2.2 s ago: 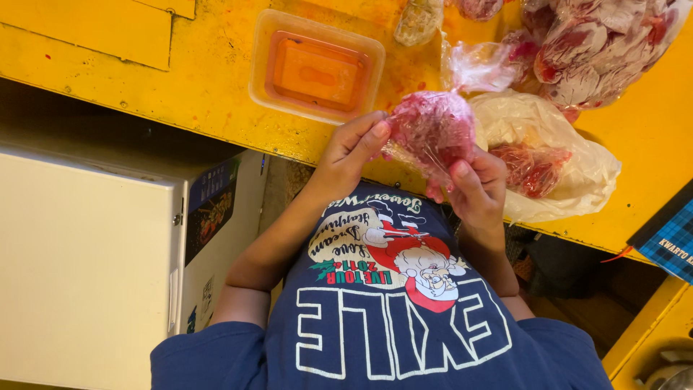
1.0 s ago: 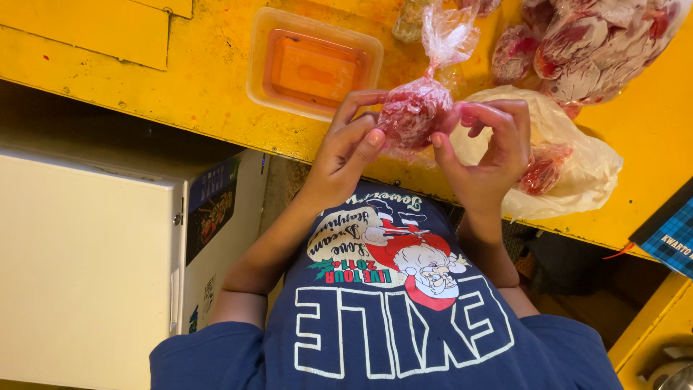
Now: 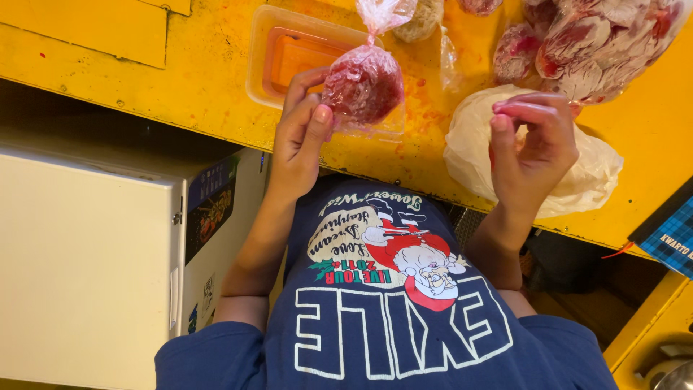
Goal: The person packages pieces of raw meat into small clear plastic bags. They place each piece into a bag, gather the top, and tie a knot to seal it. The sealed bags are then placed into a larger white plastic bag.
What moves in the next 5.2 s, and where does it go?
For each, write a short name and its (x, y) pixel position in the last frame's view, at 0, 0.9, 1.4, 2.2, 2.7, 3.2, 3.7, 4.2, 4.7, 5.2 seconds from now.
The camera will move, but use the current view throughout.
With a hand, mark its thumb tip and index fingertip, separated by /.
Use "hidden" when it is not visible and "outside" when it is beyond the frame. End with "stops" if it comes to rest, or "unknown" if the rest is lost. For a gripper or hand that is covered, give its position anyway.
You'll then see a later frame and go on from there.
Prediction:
knotted clear bag of red meat: (364, 86) (418, 124) (417, 127) (416, 123) (367, 85) (391, 98) (406, 107) (405, 112) (416, 124) (409, 134)
left hand: (324, 110)/(344, 112) (387, 144)/(401, 143) (396, 151)/(403, 153) (374, 136)/(376, 157) (327, 108)/(340, 125) (352, 117)/(366, 130) (370, 127)/(386, 130) (362, 126)/(382, 113) (364, 134)/(386, 116) (392, 149)/(390, 105)
right hand: (496, 112)/(503, 113) (429, 128)/(466, 102) (440, 112)/(462, 94) (478, 116)/(499, 138) (479, 109)/(492, 123) (422, 134)/(442, 120) (403, 168)/(411, 138) (421, 155)/(442, 146) (467, 128)/(478, 125) (434, 152)/(436, 156)

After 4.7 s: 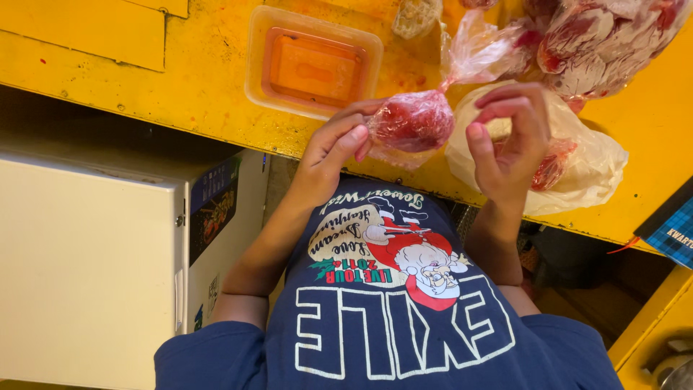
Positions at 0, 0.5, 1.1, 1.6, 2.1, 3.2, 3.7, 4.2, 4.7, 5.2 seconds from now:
knotted clear bag of red meat: (414, 120) (408, 131) (406, 128) (403, 121) (395, 128) (411, 125) (410, 105) (412, 130) (415, 140) (400, 131)
left hand: (362, 131)/(384, 113) (390, 146)/(388, 102) (396, 146)/(390, 113) (399, 151)/(393, 119) (394, 156)/(374, 111) (398, 151)/(374, 112) (390, 136)/(374, 90) (379, 137)/(386, 98) (395, 151)/(401, 101) (399, 155)/(386, 93)
right hand: (465, 124)/(477, 121) (433, 149)/(435, 153) (423, 144)/(472, 110) (463, 129)/(486, 107) (426, 151)/(461, 126) (425, 151)/(429, 112) (405, 155)/(414, 136) (457, 121)/(451, 135) (467, 136)/(440, 142) (446, 130)/(456, 113)

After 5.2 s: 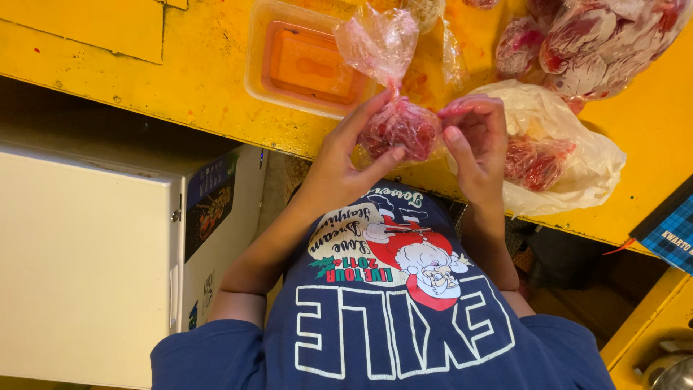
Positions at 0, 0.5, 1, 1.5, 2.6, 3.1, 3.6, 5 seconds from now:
knotted clear bag of red meat: (403, 130) (388, 122) (380, 131) (373, 90) (365, 76) (365, 77) (366, 76) (387, 60)
left hand: (402, 154)/(391, 91) (391, 143)/(385, 103) (376, 132)/(361, 94) (366, 93)/(357, 81) (353, 59)/(353, 58) (355, 62)/(353, 61) (361, 67)/(357, 60) (383, 81)/(377, 71)
right hand: (449, 129)/(460, 112) (395, 135)/(410, 102) (394, 124)/(404, 117) (381, 83)/(392, 81) (375, 71)/(383, 64) (376, 73)/(381, 68) (376, 72)/(384, 67) (398, 69)/(403, 68)

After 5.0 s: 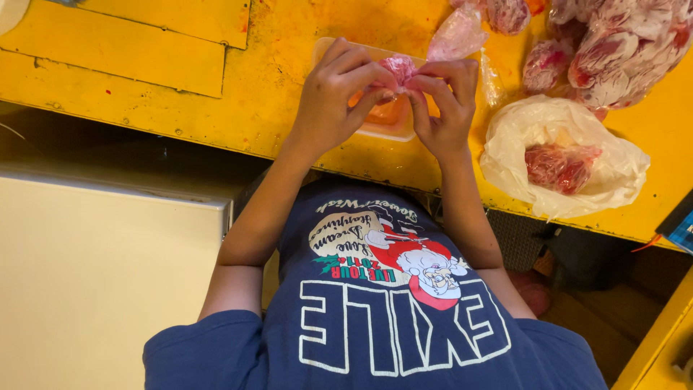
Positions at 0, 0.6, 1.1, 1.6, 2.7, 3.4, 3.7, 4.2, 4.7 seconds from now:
knotted clear bag of red meat: (396, 76) (392, 79) (397, 85) (397, 96) (426, 97) (421, 103) (424, 103) (420, 103) (468, 137)
left hand: (393, 94)/(386, 85) (393, 104)/(360, 59) (384, 113)/(377, 100) (365, 99)/(368, 81) (379, 115)/(359, 110) (380, 107)/(384, 85) (377, 104)/(381, 84) (389, 114)/(392, 92) (480, 149)/(480, 114)
right hand: (408, 85)/(413, 83) (420, 84)/(429, 83) (426, 88)/(434, 85) (431, 92)/(441, 94) (451, 96)/(458, 96) (450, 94)/(458, 95) (448, 90)/(453, 93) (449, 96)/(456, 100) (502, 139)/(518, 138)

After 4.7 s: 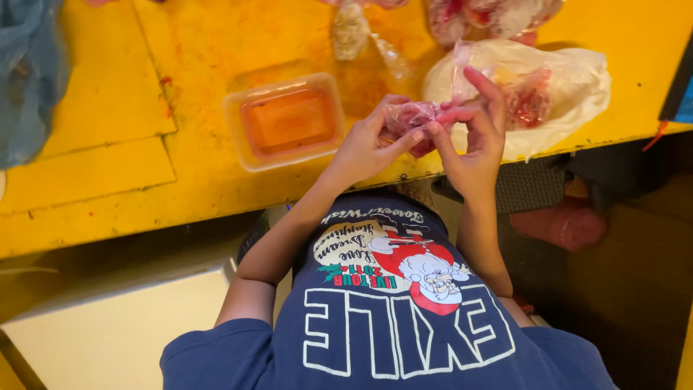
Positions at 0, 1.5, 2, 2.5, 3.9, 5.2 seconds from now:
knotted clear bag of red meat: (415, 125) outside outside outside stops
frosty pink bag of meat: (386, 31) (386, 31) (386, 31) outside (542, 17) (554, 29)
left hand: (418, 138)/(408, 105) outside (480, 64)/(483, 47) (440, 1)/outside (512, 89)/(499, 33) (497, 69)/(495, 48)
right hand: (431, 122)/(443, 118) (527, 76)/(546, 38) (530, 42)/(541, 25) (430, 2)/outside (519, 65)/(532, 49) (536, 51)/(543, 43)

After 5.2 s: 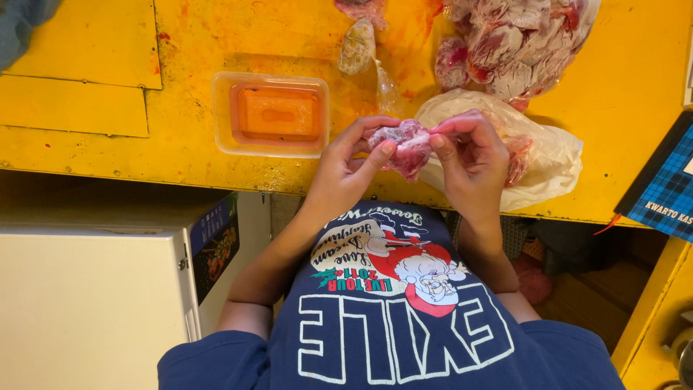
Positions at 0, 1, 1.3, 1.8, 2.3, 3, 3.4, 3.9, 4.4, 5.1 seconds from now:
frosty pink bag of meat: (403, 146) (399, 146) (395, 127) (399, 130) (390, 129) (394, 159) (394, 168) (387, 169) (390, 184) (387, 182)
left hand: (391, 147)/(397, 124) (380, 135)/(393, 118) (384, 140)/(386, 112) (402, 154)/(393, 115) (383, 147)/(381, 111) (404, 164)/(406, 138) (405, 156)/(394, 138) (397, 159)/(389, 140) (401, 167)/(398, 151) (397, 167)/(392, 154)
right hand: (433, 136)/(441, 131) (453, 122)/(453, 119) (455, 130)/(469, 109) (424, 136)/(427, 143) (451, 139)/(440, 146) (458, 137)/(438, 134) (417, 174)/(441, 133) (417, 161)/(435, 149) (462, 138)/(469, 137) (472, 130)/(490, 126)

